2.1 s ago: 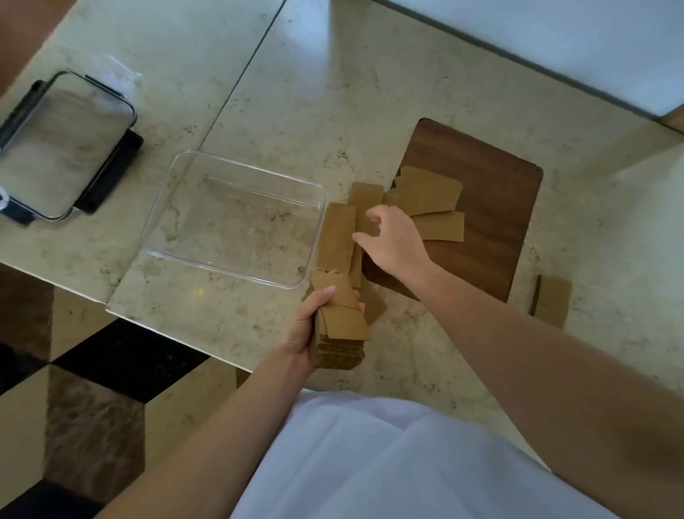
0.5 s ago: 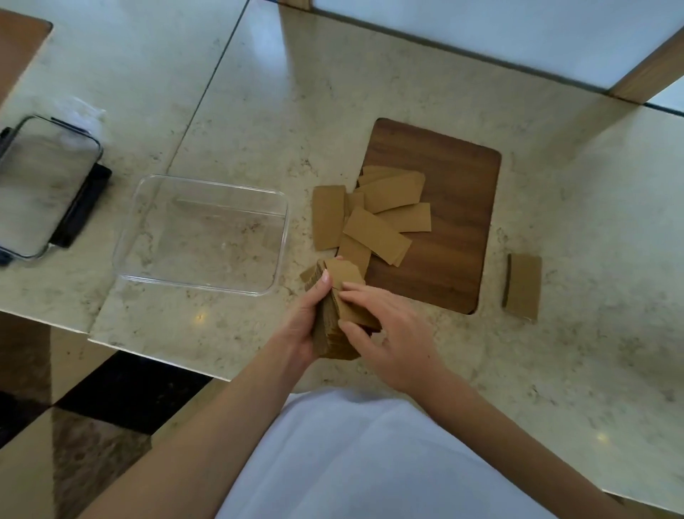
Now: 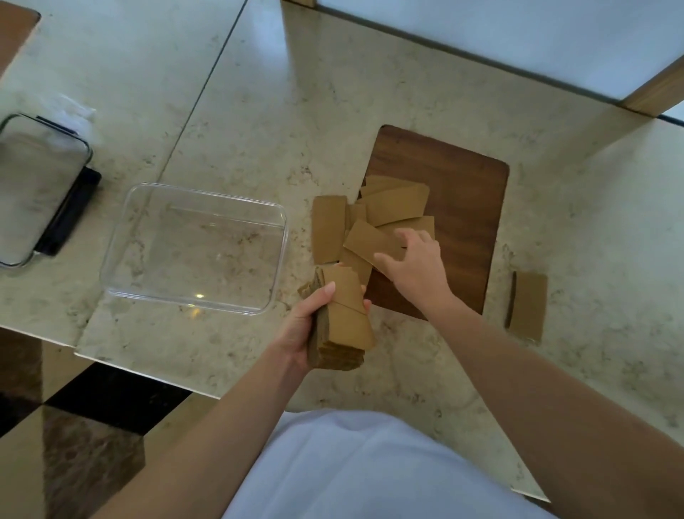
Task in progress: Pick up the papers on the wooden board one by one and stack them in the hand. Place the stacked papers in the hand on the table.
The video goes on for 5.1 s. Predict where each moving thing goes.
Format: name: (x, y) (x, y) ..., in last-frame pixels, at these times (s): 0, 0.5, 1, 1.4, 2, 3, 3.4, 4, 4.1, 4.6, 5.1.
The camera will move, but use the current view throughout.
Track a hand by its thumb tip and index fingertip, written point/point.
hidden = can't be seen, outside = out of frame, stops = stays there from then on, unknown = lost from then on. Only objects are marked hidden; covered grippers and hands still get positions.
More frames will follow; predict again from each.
thick stack of brown paper sleeves: (340, 318) (335, 318) (338, 321) (327, 327) (319, 322) (332, 351) (352, 360) (433, 379) (456, 374) (543, 324) (537, 299)
brown paper sleeve: (373, 245) (384, 239) (343, 315) hidden hidden hidden hidden hidden hidden hidden hidden
brown paper sleeve: (356, 265) (356, 265) (356, 265) (356, 265) (356, 267) (346, 343) (365, 354) hidden hidden hidden hidden
left hand: (345, 290)/(358, 271) (341, 289)/(359, 290) (335, 289)/(357, 291) (328, 299)/(350, 296) (322, 293)/(342, 292) (342, 323)/(357, 317) (364, 343)/(378, 327) (470, 383)/(458, 348) (505, 380)/(478, 329) (562, 299)/(518, 292) (543, 280)/(517, 278)
right hand: (377, 254)/(395, 234) (381, 256)/(401, 255) (376, 321)/(345, 288) (370, 304)/(341, 286) (352, 273)/(371, 236) (367, 350)/(352, 327) (378, 362)/(357, 343) (459, 377)/(435, 359) (487, 373)/(463, 356) (574, 317)/(563, 303) (557, 295)/(558, 286)

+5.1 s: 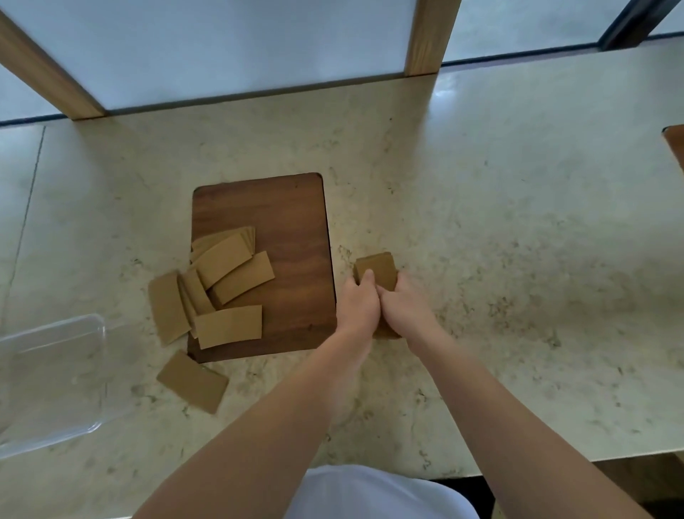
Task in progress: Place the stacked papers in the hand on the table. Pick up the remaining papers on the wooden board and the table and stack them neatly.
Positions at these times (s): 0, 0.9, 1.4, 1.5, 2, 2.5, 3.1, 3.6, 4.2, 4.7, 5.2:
brown paper sleeve: (192, 382) (192, 382) (192, 382) (192, 382) (192, 382) (206, 376) (210, 391) (182, 395) (181, 384) (167, 385) (178, 383)
brown paper sleeve: (229, 326) (229, 326) (229, 326) (229, 326) (229, 326) (229, 326) (229, 326) (221, 338) (170, 384) hidden hidden
left hand: (364, 271)/(356, 274) (373, 254)/(342, 262) (393, 237)/(379, 260) (393, 243)/(374, 262) (286, 304)/(286, 296) (206, 366)/(165, 379) (163, 413)/(211, 403) (191, 376)/(189, 349) (177, 355)/(184, 334) (142, 350)/(172, 337) (161, 346)/(185, 339)
right hand: (373, 281)/(386, 268) (356, 295)/(405, 257) (373, 328)/(410, 288) (374, 325)/(409, 287) (398, 385)/(416, 362) (226, 385)/(235, 369) (204, 351)/(195, 349) (222, 345)/(230, 318) (191, 377)/(179, 380) (167, 320)/(158, 267) (170, 293)/(180, 284)

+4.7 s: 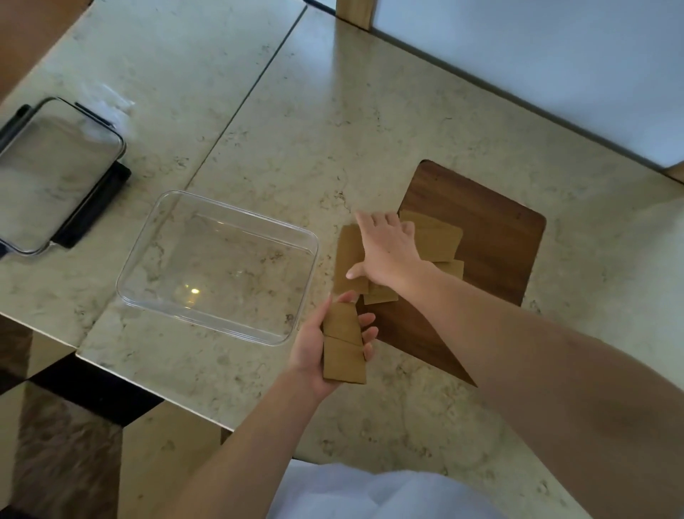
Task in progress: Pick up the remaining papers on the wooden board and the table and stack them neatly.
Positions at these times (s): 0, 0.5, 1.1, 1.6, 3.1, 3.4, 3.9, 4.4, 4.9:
brown paper sleeve: (343, 342) (346, 343) (370, 351) (364, 338) (364, 335) (349, 336) (369, 342) (383, 309) (399, 312)
brown paper sleeve: (349, 257) (376, 265) (377, 326) hidden hidden hidden hidden hidden hidden
brown paper sleeve: (385, 264) (385, 264) (385, 264) (385, 264) (379, 268) (373, 268) (385, 312) hidden hidden
left hand: (338, 295)/(362, 297) (352, 301)/(363, 303) (348, 291)/(378, 291) (376, 288)/(377, 282) (374, 287)/(370, 277) (348, 289)/(355, 294) (352, 279)/(389, 301) (403, 287)/(392, 275) (394, 266)/(407, 276)
right hand: (346, 271)/(362, 215) (386, 257)/(399, 254) (385, 339)/(373, 330) (376, 259)/(364, 278) (382, 260)/(398, 271) (366, 276)/(392, 274) (402, 310)/(383, 293) (376, 339)/(380, 332) (418, 268)/(426, 222)

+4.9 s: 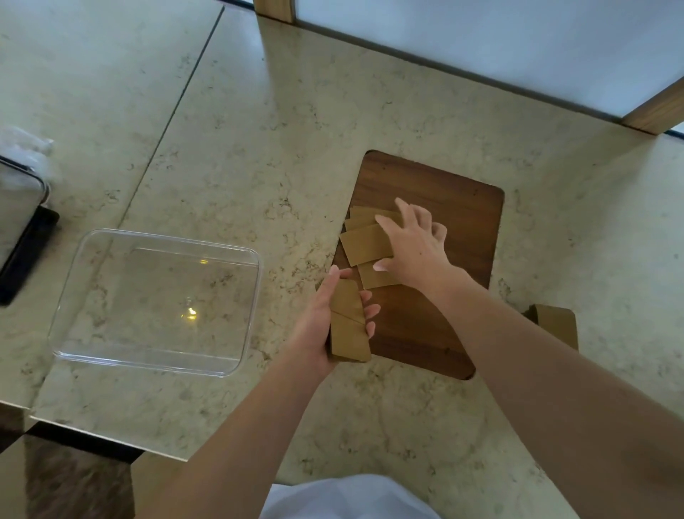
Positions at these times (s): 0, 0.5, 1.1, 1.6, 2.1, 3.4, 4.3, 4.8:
brown paper sleeve: (347, 320) (344, 318) (340, 336) (349, 338) (349, 303) (360, 297) (353, 306) (365, 312)
brown paper sleeve: (369, 243) (399, 233) (390, 355) (364, 308) hidden hidden hidden hidden
brown paper sleeve: (369, 222) (369, 222) (369, 222) (369, 222) (374, 239) (366, 289) hidden hidden
brown paper sleeve: hidden (387, 218) (387, 218) (387, 218) (387, 218) (387, 218) (394, 234) (389, 304)
left hand: (342, 270)/(360, 278) (340, 270)/(353, 276) (346, 273)/(375, 297) (374, 285)/(396, 300) (318, 243)/(362, 259) (358, 256)/(368, 251) (341, 253)/(364, 263) (384, 279)/(393, 273)
right hand: (377, 265)/(379, 216) (393, 234)/(386, 244) (377, 369)/(368, 352) (361, 296)/(375, 272) (378, 262)/(385, 221) (409, 256)/(396, 223) (395, 236)/(401, 236) (401, 293)/(396, 292)

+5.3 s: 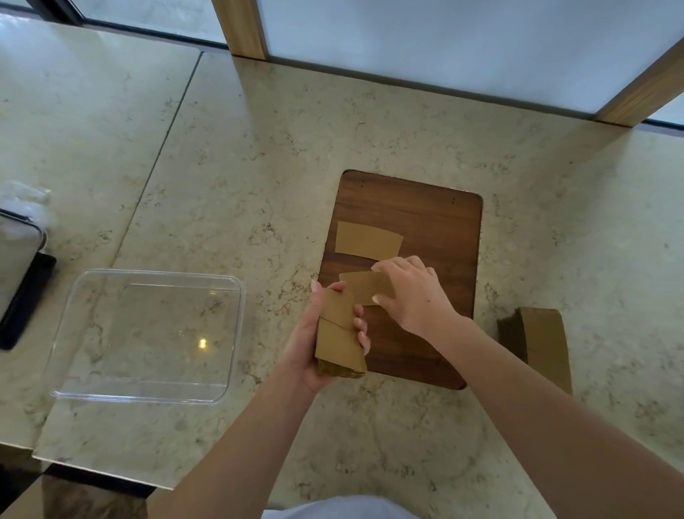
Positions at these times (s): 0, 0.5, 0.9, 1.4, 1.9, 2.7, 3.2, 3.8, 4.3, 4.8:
thick stack of brown paper sleeves: (541, 346) (541, 346) (541, 346) (541, 346) (541, 346) (541, 346) (541, 346) (548, 355) (545, 333) (563, 354)
brown paper sleeve: (340, 332) (331, 334) (346, 330) (345, 315) (333, 322) (428, 395) (528, 428) hidden hidden hidden
brown paper sleeve: (367, 287) (368, 274) (356, 314) hidden hidden hidden hidden hidden hidden hidden
brown paper sleeve: (369, 241) (369, 241) (369, 241) (369, 241) (358, 238) (448, 409) hidden hidden hidden hidden
left hand: (327, 281)/(351, 288) (316, 283)/(342, 290) (331, 274)/(380, 291) (338, 271)/(355, 268) (331, 277)/(341, 280) (444, 357)/(443, 329) (533, 366)/(557, 396) (584, 355)/(553, 336) (551, 338)/(539, 328) (635, 328)/(528, 263)
right hand: (378, 294)/(373, 265) (372, 278)/(372, 267) (367, 300)/(342, 297) (374, 256)/(355, 247) (362, 249)/(370, 241) (453, 376)/(420, 332) (542, 440)/(517, 401) (598, 386)/(577, 379) (574, 358)/(570, 347) (611, 412)/(534, 414)

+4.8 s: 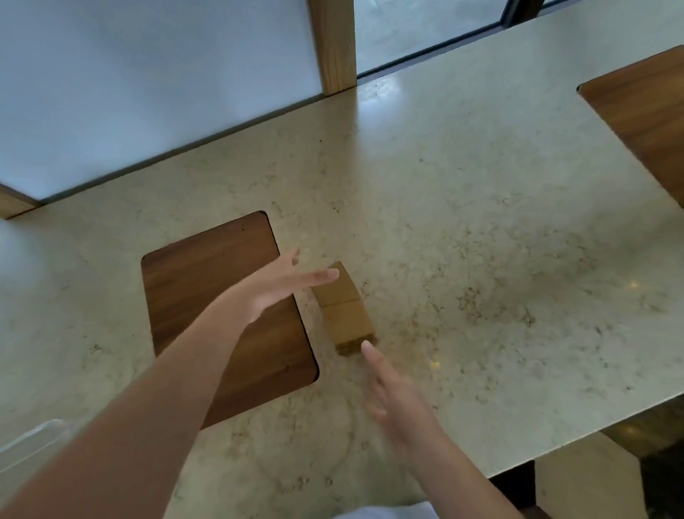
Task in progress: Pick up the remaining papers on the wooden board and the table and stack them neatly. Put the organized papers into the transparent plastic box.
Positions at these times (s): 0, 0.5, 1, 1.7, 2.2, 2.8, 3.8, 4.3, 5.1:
thick stack of brown paper sleeves: (344, 308) (348, 307) (343, 326) (313, 390) (316, 417) (311, 409) (38, 514) outside outside
left hand: (343, 266)/(302, 247) (341, 302)/(341, 288) (336, 333)/(341, 296) (324, 445)/(276, 370) (326, 461)/(269, 384) (320, 445)/(262, 385) outside outside outside
right hand: (358, 343)/(377, 363) (333, 322)/(350, 339) (326, 353)/(357, 338) (325, 431)/(324, 346) (329, 456)/(335, 350) (322, 440)/(324, 357) outside/(100, 476) outside outside

